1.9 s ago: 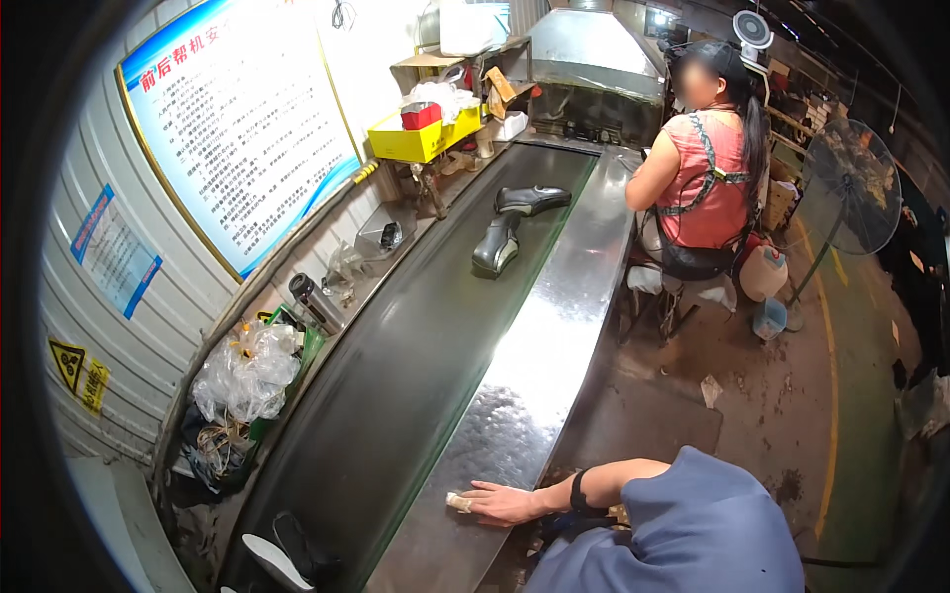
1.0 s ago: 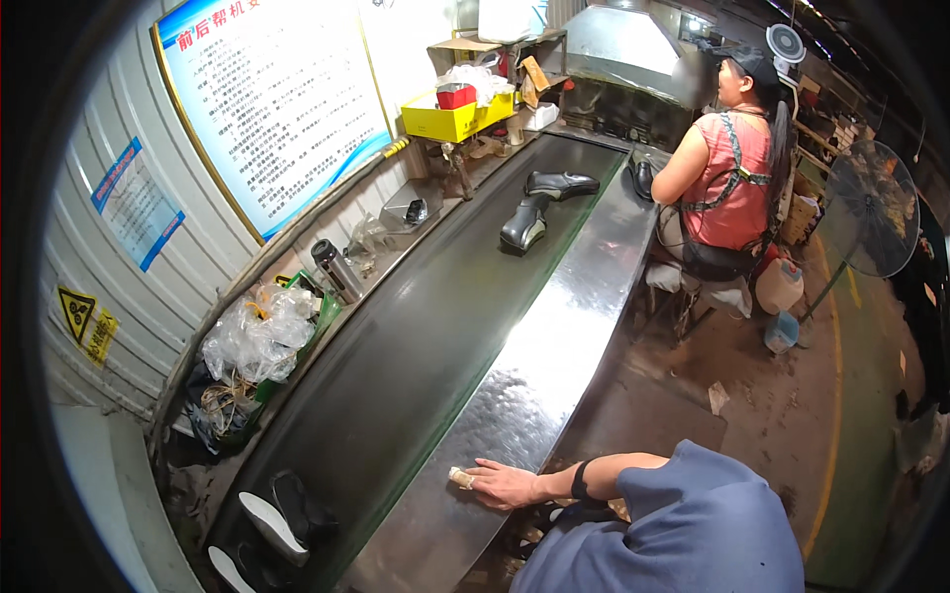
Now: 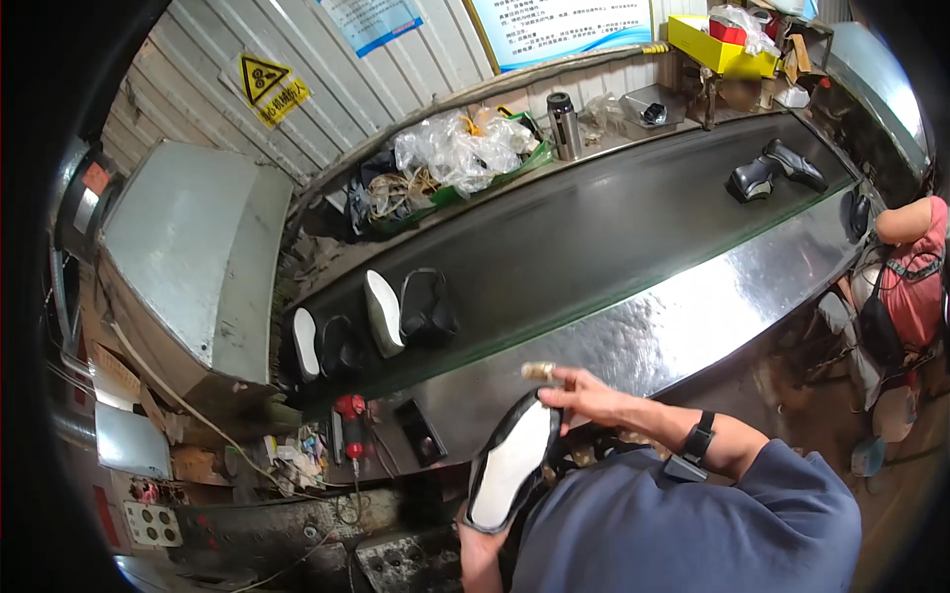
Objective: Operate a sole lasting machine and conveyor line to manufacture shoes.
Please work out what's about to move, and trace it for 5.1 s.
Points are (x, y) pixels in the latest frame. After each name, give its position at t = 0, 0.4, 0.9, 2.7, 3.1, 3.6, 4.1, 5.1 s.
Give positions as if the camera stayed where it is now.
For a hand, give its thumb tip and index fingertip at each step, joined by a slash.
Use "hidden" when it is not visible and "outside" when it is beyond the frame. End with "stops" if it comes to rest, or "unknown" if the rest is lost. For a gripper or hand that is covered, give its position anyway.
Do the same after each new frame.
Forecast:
black shoe on a last with white insole: (512, 460) (633, 208) (678, 185) stops
black leather shoe upper: (427, 304) (427, 304) (427, 304) (576, 326) (528, 381) (547, 400) (539, 405) outside
green shoe last with white insole: (383, 313) (383, 313) (383, 313) (515, 371) (558, 403) (581, 414) (581, 419) outside
left hand: (469, 491)/(485, 477) (455, 502)/(457, 496) (459, 545)/(461, 544) (572, 397)/(569, 399) (499, 342)/(500, 348) (507, 369)/(503, 380) (508, 382)/(501, 389) outside
right hand: (541, 390)/(528, 375) (654, 194)/(665, 166) (480, 319)/(515, 293) (647, 327)/(639, 319) (588, 444)/(582, 414) (603, 445)/(599, 404) (608, 452)/(596, 401) outside

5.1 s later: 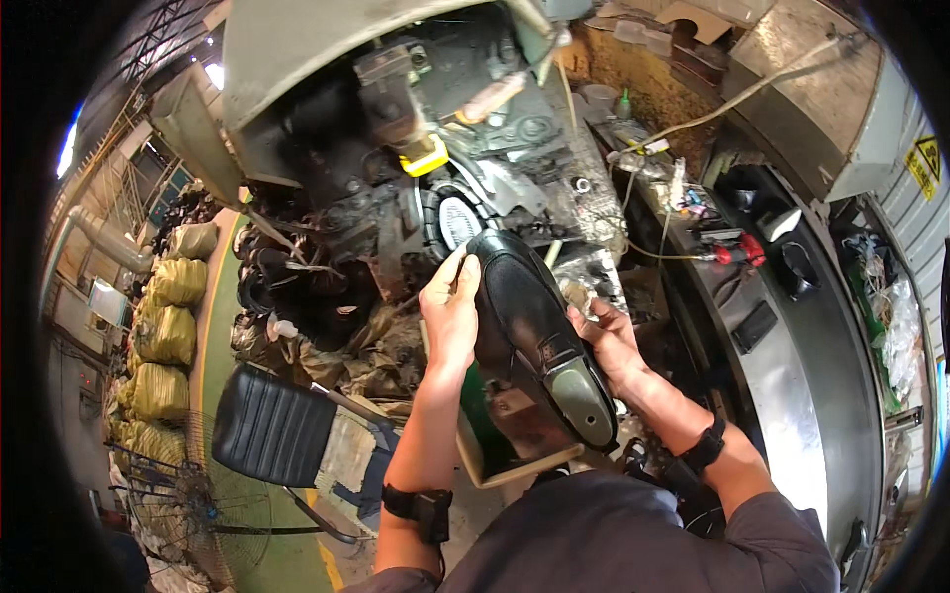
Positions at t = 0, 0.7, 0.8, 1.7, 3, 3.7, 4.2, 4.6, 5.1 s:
black leather shoe upper: (520, 304) (461, 241) (460, 237) (466, 248) (456, 236) hidden hidden hidden hidden
green shoe last with white insole: (576, 394) (495, 307) (493, 303) (495, 312) (479, 299) hidden hidden hidden hidden
black leather shoe upper: (799, 270) (799, 270) (799, 270) (799, 270) (799, 270) (799, 270) (799, 270) (813, 401) (817, 425)
green shoe last with white insole: (781, 225) (781, 225) (781, 225) (781, 225) (781, 225) (781, 225) (781, 225) (781, 225) (809, 271)
left hand: (474, 261)/(469, 246) (437, 273)/(454, 272) (437, 272)/(455, 270) (447, 280)/(464, 274) (399, 326)/(407, 320) (782, 316)/(781, 311) (797, 337)/(811, 320) (826, 372)/(822, 370) (770, 265)/(764, 234)
right hand: (571, 310)/(569, 315) (505, 250)/(512, 247) (502, 247)/(516, 243) (503, 249)/(519, 246) (697, 371)/(716, 350) (741, 441)/(750, 431) (775, 457)/(777, 455) (807, 453)/(793, 463) (812, 451)/(802, 452)

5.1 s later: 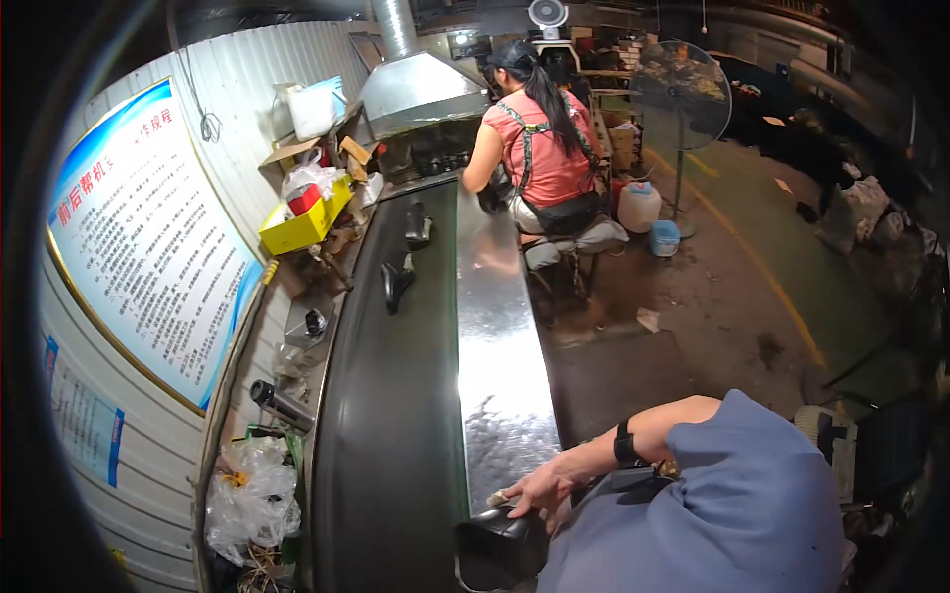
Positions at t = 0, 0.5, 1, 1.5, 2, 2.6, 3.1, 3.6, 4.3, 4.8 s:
black leather shoe upper: (500, 549) (532, 472) (514, 448) (502, 439) (532, 535) (518, 533) (536, 528) (542, 529) outside outside
green shoe last with white insole: outside outside (474, 572) (510, 532) (557, 499) (562, 509) (580, 497) (585, 493) (732, 569) (802, 584)
left hand: outside outside (504, 579)/(490, 580) (593, 492)/(585, 492) (488, 568)/(499, 521) (468, 550)/(471, 551) (488, 551)/(488, 557) (497, 545)/(502, 561) outside unknown
right hand: (508, 517)/(494, 508) (566, 465)/(533, 451) (555, 450)/(517, 428) (549, 398)/(537, 413) (596, 486)/(587, 475) (591, 503)/(578, 501) (605, 494)/(566, 491) (607, 491)/(559, 487) outside unknown

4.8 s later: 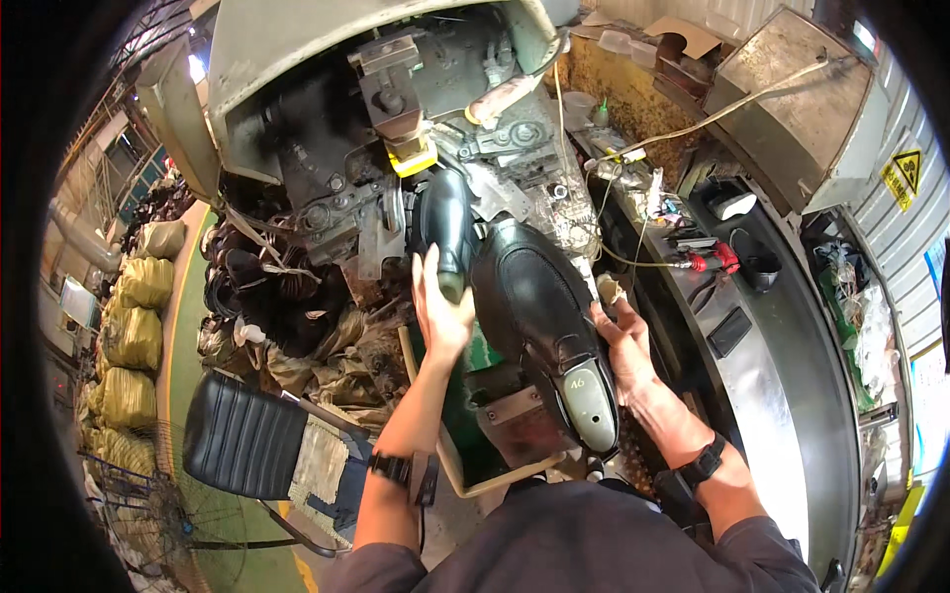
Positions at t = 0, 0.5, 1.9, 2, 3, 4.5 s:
black leather shoe upper: (534, 304) (466, 266) (460, 263) (460, 262) (457, 257) (448, 241)
green shoe last with white insole: (588, 403) (506, 330) (485, 330) (485, 329) (482, 324) (471, 313)
left hand: (468, 290)/(432, 249) (423, 286)/(438, 279) (427, 281)/(443, 276) (427, 282)/(442, 275) (424, 275)/(434, 278) (426, 278)/(458, 267)
right hand: (593, 306)/(596, 283) (508, 265)/(505, 256) (494, 254)/(493, 250) (495, 254)/(493, 251) (494, 257)/(492, 255) (496, 261)/(458, 288)

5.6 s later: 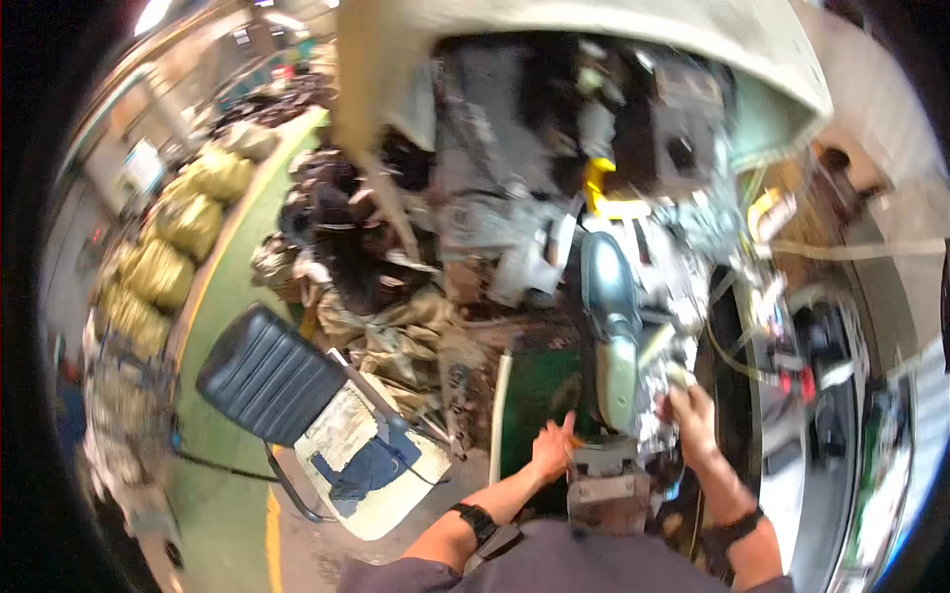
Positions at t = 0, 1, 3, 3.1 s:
black leather shoe upper: (831, 430) (831, 430) (826, 534) (824, 536)
green shoe last with white insole: (827, 350) (827, 350) (803, 373) (804, 376)
left hand: (564, 447)/(562, 415) (601, 396)/(627, 369) (803, 393)/(815, 364) (803, 396)/(816, 367)
right hand: (669, 388)/(663, 379) (680, 583)/(740, 516) (782, 576)/(776, 573) (782, 577)/(775, 574)

